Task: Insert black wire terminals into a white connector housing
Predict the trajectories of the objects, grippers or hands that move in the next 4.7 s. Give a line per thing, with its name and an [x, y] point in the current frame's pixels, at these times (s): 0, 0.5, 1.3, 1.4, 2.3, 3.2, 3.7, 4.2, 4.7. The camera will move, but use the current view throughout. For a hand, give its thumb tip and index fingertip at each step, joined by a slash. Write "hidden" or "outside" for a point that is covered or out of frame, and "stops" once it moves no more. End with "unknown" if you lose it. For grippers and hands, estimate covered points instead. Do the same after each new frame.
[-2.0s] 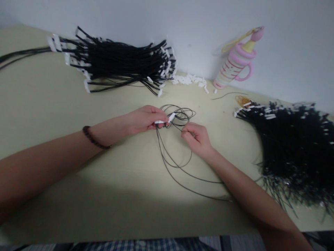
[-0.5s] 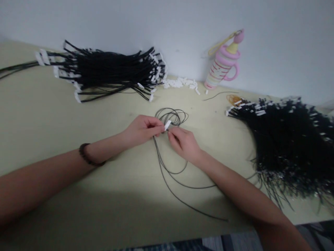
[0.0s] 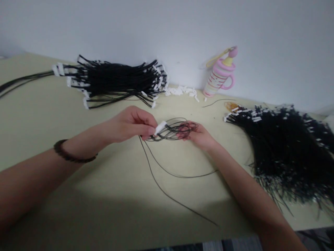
black wire harness with white connectors: [166, 130] [169, 134] [164, 126] [167, 134] [164, 128] [161, 126] [160, 123] [164, 125] [164, 125]
left hand: [155, 133]/[152, 137] [163, 140]/[161, 143] [159, 126]/[158, 129] [161, 137]/[159, 141] [164, 134]/[162, 139] [162, 131]/[158, 136] [160, 126]/[156, 131] [161, 127]/[161, 131] [161, 127]/[161, 131]
right hand: [182, 131]/[179, 129] [185, 131]/[184, 128] [180, 136]/[173, 135] [181, 138]/[173, 133] [159, 155]/[160, 151] [261, 133]/[253, 113] [251, 92]/[245, 88] [167, 138]/[167, 141] [170, 137]/[170, 141]

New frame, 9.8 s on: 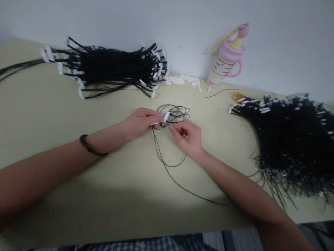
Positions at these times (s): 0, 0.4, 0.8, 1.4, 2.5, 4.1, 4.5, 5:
black wire harness with white connectors: [168, 117] [168, 117] [169, 119] [161, 110] [166, 125] [160, 117] [164, 113] [164, 113]
left hand: [164, 121]/[163, 127] [164, 121]/[163, 126] [165, 123]/[163, 129] [155, 103]/[154, 109] [159, 131]/[158, 135] [153, 126]/[151, 127] [159, 112]/[158, 117] [159, 113]/[159, 118]
right hand: [172, 127]/[173, 132] [173, 128]/[173, 132] [172, 128]/[172, 133] [174, 126]/[172, 126] [173, 244]/[163, 244] [193, 114]/[189, 119] [173, 130]/[174, 137] [173, 130]/[175, 138]

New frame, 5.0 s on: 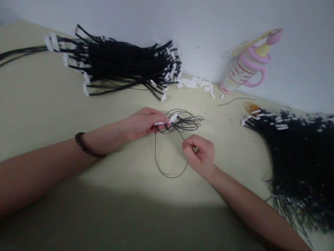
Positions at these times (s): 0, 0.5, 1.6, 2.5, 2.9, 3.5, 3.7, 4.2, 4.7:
black wire harness with white connectors: [176, 122] [177, 122] [178, 129] [166, 110] [190, 155] [177, 138] [177, 125] [158, 107] [120, 93]
left hand: [170, 122]/[169, 126] [170, 122]/[170, 127] [175, 137]/[174, 140] [161, 97]/[161, 104] [167, 170]/[157, 172] [155, 159]/[156, 162] [142, 140]/[142, 144] [129, 84]/[137, 91] unknown
right hand: [186, 143]/[186, 152] [185, 144]/[187, 153] [182, 141]/[181, 148] [178, 137]/[175, 142] [178, 134]/[176, 135] [206, 126]/[202, 122] [211, 124]/[209, 121] [169, 152]/[166, 144] [177, 144]/[169, 135]

